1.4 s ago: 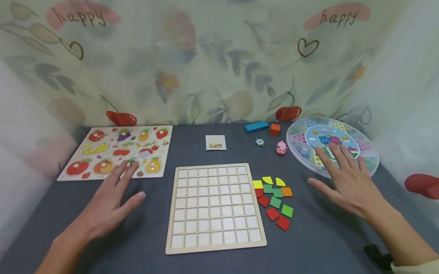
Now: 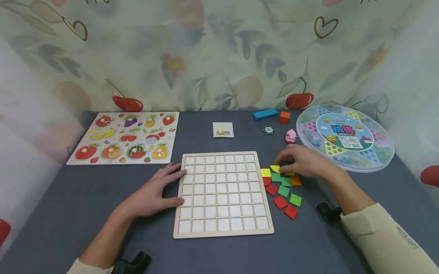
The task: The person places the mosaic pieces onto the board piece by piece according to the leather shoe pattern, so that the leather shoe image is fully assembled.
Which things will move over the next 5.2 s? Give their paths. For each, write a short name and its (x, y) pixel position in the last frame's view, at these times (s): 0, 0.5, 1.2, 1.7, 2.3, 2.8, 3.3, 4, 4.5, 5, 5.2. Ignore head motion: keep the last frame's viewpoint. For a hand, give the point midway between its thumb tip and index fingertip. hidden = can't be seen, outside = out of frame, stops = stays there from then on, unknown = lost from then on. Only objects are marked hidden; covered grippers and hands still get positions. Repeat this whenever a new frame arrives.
yellow quarter-circle tile: (275, 168) (278, 167) (270, 159) (245, 160) (212, 175) (199, 188) stops
right hand: (274, 166) (276, 166) (265, 159) (241, 161) (213, 175) (199, 184) (199, 187) (201, 185) (211, 177) (243, 169) (255, 168)

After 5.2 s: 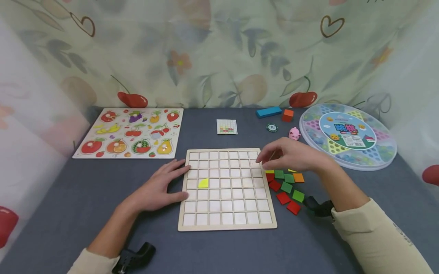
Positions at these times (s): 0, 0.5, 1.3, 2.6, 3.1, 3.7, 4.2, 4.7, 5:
yellow quarter-circle tile: (292, 170) (292, 170) (290, 165) (225, 182) stops
right hand: (259, 164) (284, 162) (283, 163) (224, 178) (224, 181) (228, 176) (251, 168) (266, 167) (267, 168)

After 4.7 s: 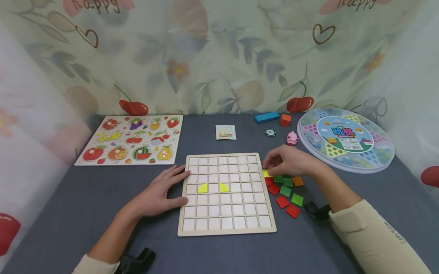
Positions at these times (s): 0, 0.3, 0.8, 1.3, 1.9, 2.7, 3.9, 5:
yellow square tile: (267, 174) (267, 173) (267, 173) (261, 169) (234, 183) (213, 197) stops
right hand: (264, 170) (265, 172) (266, 171) (258, 166) (232, 179) (212, 194) (223, 184) (279, 174)

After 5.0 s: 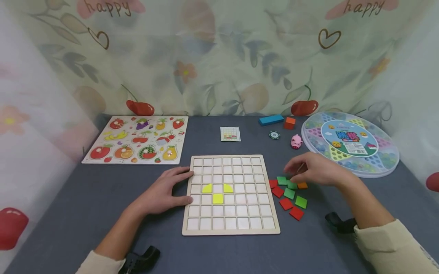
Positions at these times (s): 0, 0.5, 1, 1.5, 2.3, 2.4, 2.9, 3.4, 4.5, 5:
orange square tile: (303, 185) (301, 183) (298, 176) (274, 173) (221, 187) (214, 190) (207, 198) stops
right hand: (284, 176) (296, 182) (291, 174) (270, 170) (220, 184) (214, 187) (206, 194) (204, 196) (219, 188) (262, 179)

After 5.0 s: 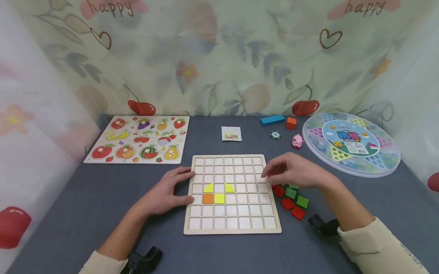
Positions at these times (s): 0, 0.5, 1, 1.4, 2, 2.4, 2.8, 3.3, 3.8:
green square tile: (294, 186) (294, 186) (294, 183) (291, 177) (265, 169) (235, 187) (212, 203) (207, 210) (207, 211)
right hand: (263, 178) (287, 178) (289, 183) (286, 174) (262, 166) (232, 183) (212, 199) (207, 206) (206, 207)

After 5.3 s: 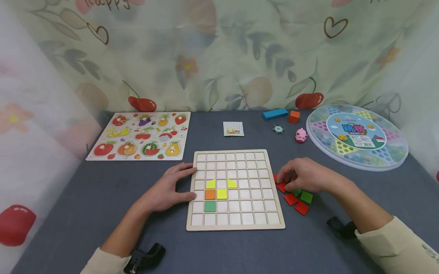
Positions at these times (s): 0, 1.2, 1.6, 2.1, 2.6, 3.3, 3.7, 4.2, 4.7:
red square tile: (281, 186) (264, 177) (239, 187) (222, 204) stops
right hand: (278, 185) (260, 174) (237, 184) (221, 198) (220, 202) (238, 190) (267, 192) (282, 196) (286, 201)

